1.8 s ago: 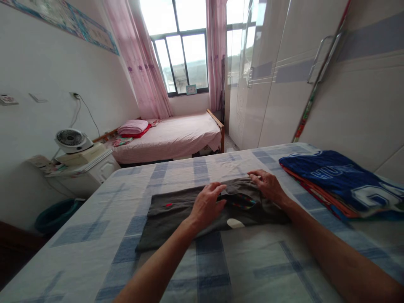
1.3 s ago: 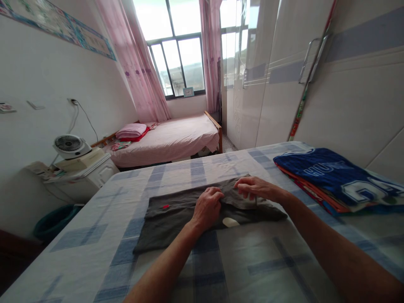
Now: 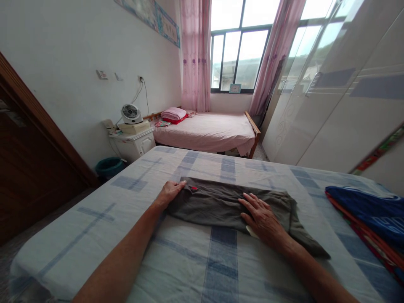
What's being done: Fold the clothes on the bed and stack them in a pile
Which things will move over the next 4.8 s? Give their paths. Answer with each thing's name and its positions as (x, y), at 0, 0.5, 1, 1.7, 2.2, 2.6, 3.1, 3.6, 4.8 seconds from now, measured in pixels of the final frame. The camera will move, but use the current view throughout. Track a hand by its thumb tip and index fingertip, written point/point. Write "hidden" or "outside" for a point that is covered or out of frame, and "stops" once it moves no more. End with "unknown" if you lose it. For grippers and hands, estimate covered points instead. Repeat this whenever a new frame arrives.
dark gray printed T-shirt: (230, 207) (231, 207) (234, 206) (266, 217) (274, 215) (273, 215) (260, 214) (275, 231) (261, 199)
left hand: (187, 183)/(183, 192) (190, 185)/(189, 184) (193, 182)/(195, 178) (238, 187)/(236, 185) (253, 213)/(254, 198) (256, 219)/(255, 201) (241, 198)/(237, 190) (260, 211)/(269, 198) (231, 190)/(235, 191)
right hand: (243, 213)/(238, 201) (243, 213)/(238, 197) (238, 216)/(234, 201) (280, 195)/(270, 192) (285, 195)/(286, 181) (294, 198)/(290, 182) (263, 204)/(262, 194) (265, 196)/(256, 197) (277, 202)/(273, 196)

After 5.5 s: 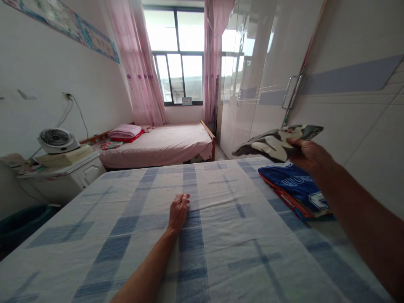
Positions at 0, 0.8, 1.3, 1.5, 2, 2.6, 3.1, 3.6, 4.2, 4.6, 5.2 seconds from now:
dark gray printed T-shirt: (275, 144) (294, 172) (304, 189) stops
left hand: (187, 194)/(191, 197) (189, 197)/(194, 201) (191, 198)/(195, 202) (191, 200)/(195, 204) (191, 201)/(195, 205) (192, 204)/(196, 205) stops

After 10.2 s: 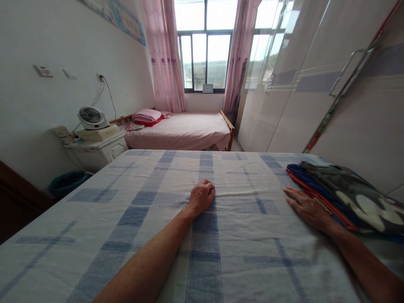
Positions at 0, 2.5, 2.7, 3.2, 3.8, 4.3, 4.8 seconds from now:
dark gray printed T-shirt: (350, 194) (237, 160) (186, 202) (185, 204) (188, 206) (127, 200) (40, 144)
blue number 23 jersey: (314, 187) (217, 193) (188, 168) (184, 166) (185, 199) stops
orange T-shirt: (314, 196) (237, 211) (224, 213) stops
left hand: (213, 189)/(216, 191) (183, 158)/(189, 154) (174, 182)/(175, 176) (169, 189)/(171, 189) (181, 200)/(183, 191) (84, 149)/(89, 143) outside/(10, 68)
right hand: (288, 198)/(284, 191) (281, 141)/(262, 142) (241, 179)/(236, 178) (238, 193)/(236, 193) (233, 200)/(228, 196) stops

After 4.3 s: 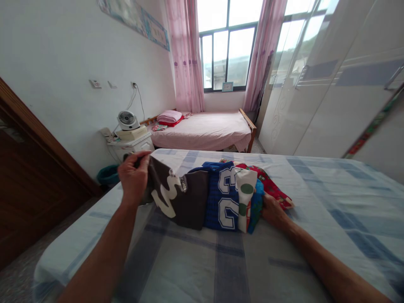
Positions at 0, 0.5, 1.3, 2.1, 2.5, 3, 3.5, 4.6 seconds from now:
dark gray printed T-shirt: (177, 194) (133, 154) (134, 209) stops
blue number 23 jersey: (220, 198) (220, 198) (219, 195) (174, 181) (165, 208) stops
white shirt with green dots: (246, 195) (245, 194) (243, 197) (226, 192) (230, 191) (187, 161) (177, 179) (188, 184)
orange T-shirt: (249, 215) (248, 213) (248, 215) (249, 215) (249, 213) (230, 194) stops
left hand: (137, 151)/(140, 146) (92, 111)/(102, 96) (207, 178)/(208, 181) (156, 158)/(156, 157) (220, 189)/(219, 186) (166, 126)/(166, 128) (165, 157)/(167, 156) (231, 198)/(231, 200)

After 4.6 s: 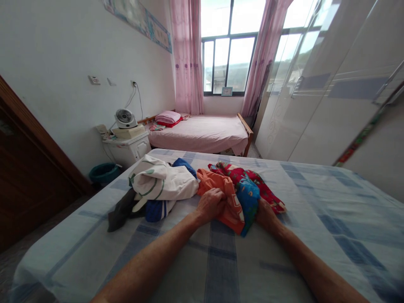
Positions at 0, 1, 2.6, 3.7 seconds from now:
orange T-shirt: (222, 199) (158, 147) (148, 178) (148, 178)
red and blue floral garment: (251, 192) (244, 193) (218, 162) (160, 177)
left hand: (226, 201)/(226, 203) (141, 103)/(141, 100) (184, 128)/(183, 128) (169, 179)/(172, 179)
right hand: (249, 204)/(243, 197) (247, 204)/(242, 193) (247, 200)/(242, 185) (244, 201)/(240, 199)

